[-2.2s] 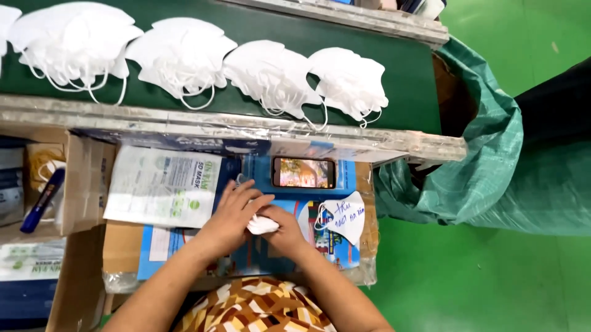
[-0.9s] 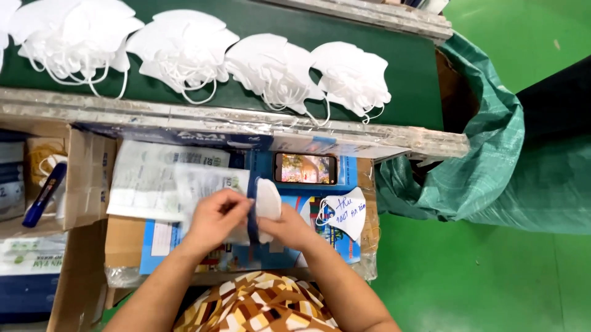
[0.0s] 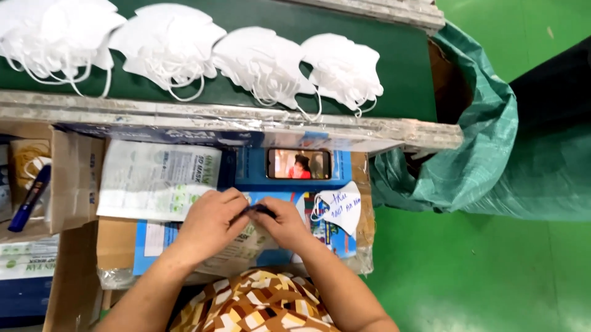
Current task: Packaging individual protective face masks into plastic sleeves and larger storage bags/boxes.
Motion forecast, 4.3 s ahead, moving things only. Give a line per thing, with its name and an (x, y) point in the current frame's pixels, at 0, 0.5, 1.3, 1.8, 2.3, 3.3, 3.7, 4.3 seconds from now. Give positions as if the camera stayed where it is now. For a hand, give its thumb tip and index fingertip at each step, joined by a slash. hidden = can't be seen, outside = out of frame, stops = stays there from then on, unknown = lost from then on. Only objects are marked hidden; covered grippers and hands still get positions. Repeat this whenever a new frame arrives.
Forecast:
stack of white face masks: (342, 69) (342, 69) (250, 166) (253, 201) (256, 206) (238, 205) (259, 201) hidden
printed plastic mask sleeve: (235, 243) (424, 56) (398, 58) (398, 58) (398, 58) hidden hidden hidden
printed plastic mask sleeve: (164, 180) (164, 180) (164, 180) (164, 180) (164, 180) (200, 176) (226, 224) (233, 226)
left hand: (246, 218)/(243, 210) (233, 203)/(232, 182) (232, 210)/(252, 169) (244, 217)/(244, 184) (241, 223)/(251, 189) (227, 205)/(222, 200) (240, 189)/(228, 166) (240, 201)/(238, 198)
right hand: (256, 217)/(255, 214) (423, 99)/(409, 94) (265, 199)/(252, 161) (260, 223)/(261, 186) (244, 226)/(252, 188) (245, 209)/(246, 196) (253, 224)/(245, 215) (256, 214)/(257, 198)

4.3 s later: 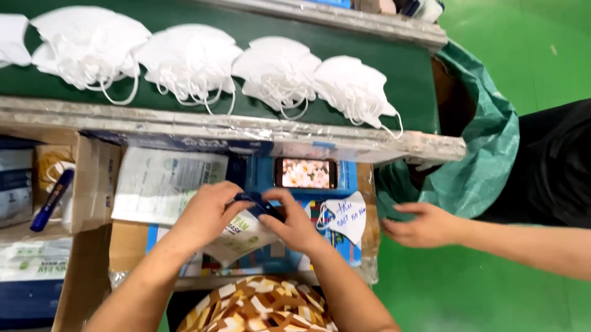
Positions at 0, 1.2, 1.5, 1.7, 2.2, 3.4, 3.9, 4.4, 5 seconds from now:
stack of white face masks: (353, 89) (369, 87) (378, 100) (335, 183) (278, 215) (260, 241) (284, 211) (273, 220) hidden
printed plastic mask sleeve: (240, 231) (443, 84) hidden hidden hidden hidden hidden hidden hidden
printed plastic mask sleeve: (173, 186) (173, 186) (173, 186) (173, 186) (173, 186) (171, 193) (231, 204) (247, 248) (258, 250)
left hand: (248, 206)/(246, 203) (374, 121)/(354, 77) (329, 118)/(334, 112) (287, 196)/(294, 180) (258, 222)/(274, 182) (222, 196)/(217, 186) (249, 224)/(244, 223) (241, 211)/(240, 208) (265, 229)/(262, 225)
right hand: (263, 219)/(264, 203) (315, 219)/(307, 211) (359, 206)/(356, 192) (322, 192)/(325, 171) (266, 229)/(275, 202) (272, 255)/(253, 243) (263, 216)/(268, 206) (262, 243)/(258, 229) (273, 229)/(271, 226)

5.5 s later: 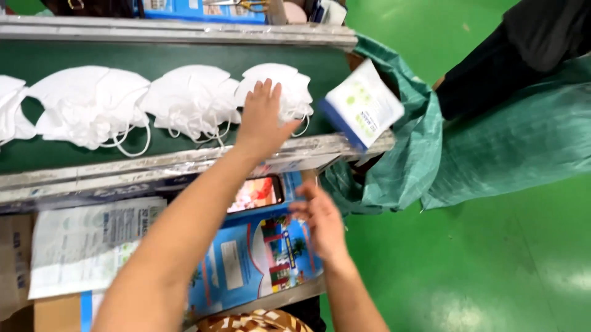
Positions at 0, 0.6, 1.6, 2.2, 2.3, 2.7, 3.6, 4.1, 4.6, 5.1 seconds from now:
stack of white face masks: (275, 92) (257, 201) (222, 246) (222, 242) (226, 248) (260, 313) (220, 249) (208, 255) (221, 249) hidden
printed plastic mask sleeve: (92, 247) (92, 247) (92, 247) (92, 247) (92, 247) (97, 242) (107, 236) (150, 235) (201, 279) (213, 270)
left hand: (299, 117)/(283, 82) (241, 231)/(249, 211) (200, 261)/(210, 230) (203, 246)/(205, 217) (210, 256)/(211, 228) (179, 238)/(169, 218) (179, 229)/(175, 225) (200, 260)/(192, 254) (200, 243)/(197, 233) (208, 246)/(206, 240)
right hand: (316, 198)/(306, 185) (266, 223)/(268, 199) (219, 265)/(239, 216) (223, 255)/(233, 233) (219, 258)/(225, 241) (268, 282)/(253, 286) (239, 267)/(221, 250) (217, 256)/(217, 236) (217, 277)/(214, 262) (231, 261)/(227, 242)

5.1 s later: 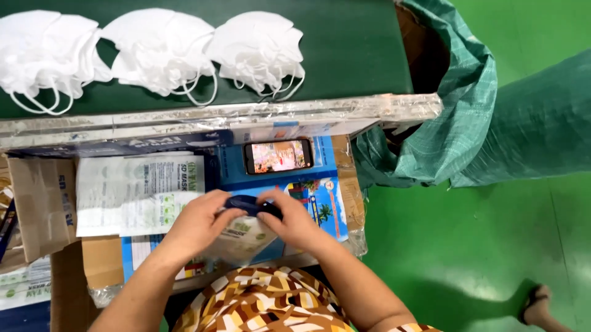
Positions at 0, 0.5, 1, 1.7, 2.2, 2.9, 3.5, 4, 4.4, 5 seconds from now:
stack of white face masks: (257, 50) (257, 50) (328, 49) (298, 169) (252, 217) (279, 214) (241, 220) (250, 216) hidden hidden
printed plastic mask sleeve: (242, 232) (259, 234) (419, 69) hidden hidden hidden hidden hidden hidden hidden
printed plastic mask sleeve: (159, 212) (159, 212) (159, 212) (159, 212) (159, 212) (150, 220) (194, 203) (218, 246) (222, 235) (300, 140)
printed plastic mask sleeve: hidden hidden hidden hidden hidden hidden (196, 171) (235, 188) stops
left hand: (234, 209)/(233, 204) (267, 219)/(263, 213) (327, 72)/(312, 39) (281, 185)/(282, 156) (236, 223)/(253, 182) (209, 202)/(205, 190) (226, 221)/(220, 217) (224, 206)/(222, 205) (226, 199)/(220, 200) (222, 137)/(213, 116)
right hand: (256, 226)/(253, 208) (278, 218)/(272, 210) (409, 136)/(396, 127) (307, 180)/(308, 162) (247, 229)/(255, 189) (291, 217)/(289, 209) (250, 211)/(255, 201) (247, 237)/(242, 219) (247, 242)/(246, 231) (311, 184)/(307, 182)

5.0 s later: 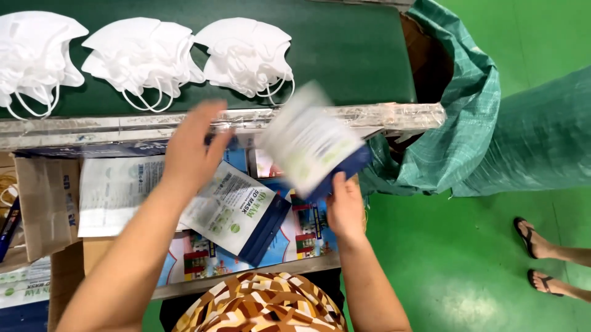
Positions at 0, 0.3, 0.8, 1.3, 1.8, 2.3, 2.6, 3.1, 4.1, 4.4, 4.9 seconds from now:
stack of white face masks: (245, 55) (244, 46) (267, 143) (253, 208) (310, 220) (262, 205) (265, 206) (262, 208) (228, 222) hidden hidden
printed plastic mask sleeve: (314, 143) (417, 45) (417, 45) hidden hidden hidden hidden hidden hidden hidden hidden
printed plastic mask sleeve: (235, 214) (216, 234) (152, 229) (152, 229) (147, 224) (146, 225) (142, 194) (141, 191) (215, 250) (219, 247) (235, 249)
left hand: (231, 133)/(223, 112) (279, 85)/(254, 36) (246, 162)/(252, 143) (240, 220)/(246, 173) (198, 231)/(190, 205) (197, 240)/(184, 210) (180, 213)/(173, 187) (164, 192)/(161, 177) (210, 211)/(207, 204) (235, 222)/(233, 220) (239, 231)/(236, 224)
right hand: (317, 183)/(313, 180) (250, 224)/(260, 190) (294, 176)/(307, 139) (247, 223)/(260, 184) (293, 209)/(290, 203) (272, 223)/(266, 202) (273, 223)/(265, 202) (272, 223)/(262, 204) (231, 245)/(227, 224) (244, 247)/(244, 244) (251, 226)/(248, 220)

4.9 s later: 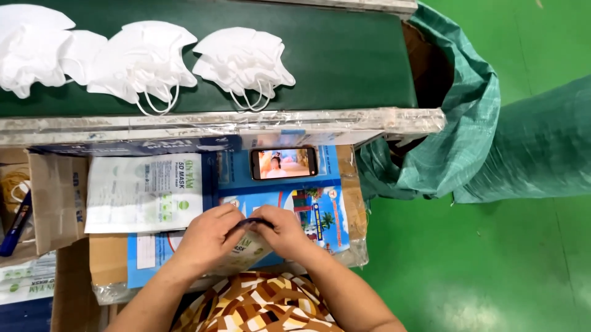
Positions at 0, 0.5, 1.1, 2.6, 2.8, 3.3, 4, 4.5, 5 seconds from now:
stack of white face masks: (243, 61) (239, 53) (272, 187) (228, 219) (247, 203) (244, 221) hidden hidden hidden
stack of white face masks: (144, 61) (144, 61) (144, 61) (144, 61) (144, 61) (144, 61) (144, 61) (248, 61) (258, 189)
printed plastic mask sleeve: (240, 247) (362, 75) hidden hidden hidden hidden hidden hidden hidden
printed plastic mask sleeve: (151, 193) (151, 193) (151, 193) (184, 191) (190, 211) (219, 232) (231, 244) (393, 59) hidden
left hand: (244, 230)/(241, 224) (275, 88)/(235, 42) (238, 206)/(224, 164) (226, 210)/(217, 205) (230, 219)/(223, 218) (228, 206)/(227, 206) (235, 214)/(236, 208) (252, 84)/(251, 55) (229, 211)/(214, 169)
right hand: (255, 227)/(252, 221) (309, 181)/(299, 170) (277, 201)/(280, 183) (240, 220)/(242, 201) (244, 213)/(243, 202) (244, 241)/(239, 236) (257, 222)/(256, 219) (296, 196)/(289, 186) (269, 209)/(273, 191)

